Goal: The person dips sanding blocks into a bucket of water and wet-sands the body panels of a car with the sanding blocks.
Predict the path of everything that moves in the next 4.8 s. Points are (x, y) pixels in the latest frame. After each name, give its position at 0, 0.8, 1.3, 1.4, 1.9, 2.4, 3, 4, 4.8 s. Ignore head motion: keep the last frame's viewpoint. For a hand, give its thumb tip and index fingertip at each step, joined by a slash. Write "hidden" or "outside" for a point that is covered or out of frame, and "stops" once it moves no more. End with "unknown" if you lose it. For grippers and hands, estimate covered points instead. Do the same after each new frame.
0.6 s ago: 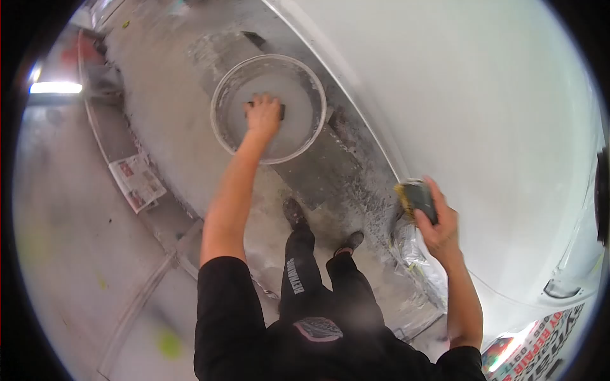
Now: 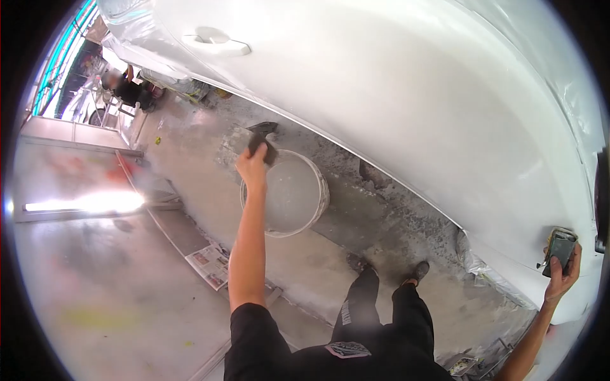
black rubber sanding block: (262, 150) (302, 105) (482, 216) (490, 228) (424, 257) (317, 258) (267, 100) (467, 230) (293, 115)
grey sanding block with yellow sponge: (559, 252) (549, 269) (450, 300) (441, 310) (423, 317) (415, 314) (390, 309) (397, 309) (387, 306)
left hand: (262, 146)/(261, 145) (303, 97)/(300, 96) (486, 215)/(484, 208) (492, 229)/(492, 223) (427, 255)/(425, 247) (319, 257)/(307, 249) (268, 101)/(262, 97) (466, 233)/(469, 229) (295, 118)/(287, 109)
right hand: (556, 261)/(570, 240) (551, 284)/(558, 257) (452, 306)/(454, 292) (443, 315)/(446, 303) (426, 319)/(426, 312) (416, 317)/(418, 309) (390, 313)/(395, 305) (397, 314)/(402, 305) (389, 310)/(393, 303)

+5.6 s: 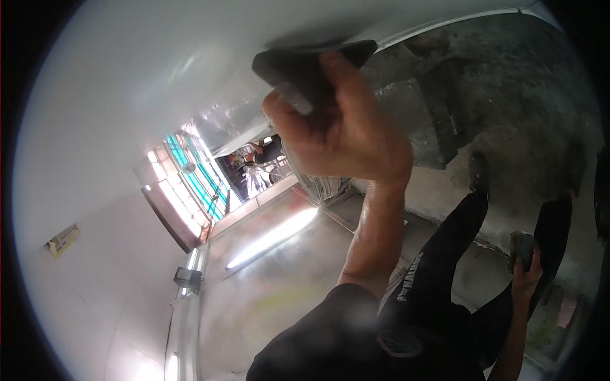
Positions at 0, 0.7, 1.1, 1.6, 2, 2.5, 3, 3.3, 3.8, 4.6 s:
black rubber sanding block: (310, 70) (346, 157) (212, 154) (263, 3) (500, 59) hidden hidden (516, 10) hidden (311, 95)
grey sanding block with yellow sponge: (521, 251) (522, 239) (521, 247) (532, 218) (538, 212) (532, 199) (538, 188) (536, 194) (550, 195) (550, 187)
left hand: (333, 54)/(303, 55) (341, 156)/(329, 146) (205, 153)/(201, 151) outside/(184, 18) (504, 73)/(493, 39) unknown
right hand: (523, 260)/(533, 240) (524, 249)/(533, 232) (518, 254)/(530, 239) (532, 226)/(540, 210) (540, 217)/(548, 200) (533, 210)/(538, 192) (538, 202)/(546, 183) (537, 204)/(546, 186) (552, 207)/(558, 187) (551, 198)/(559, 180)

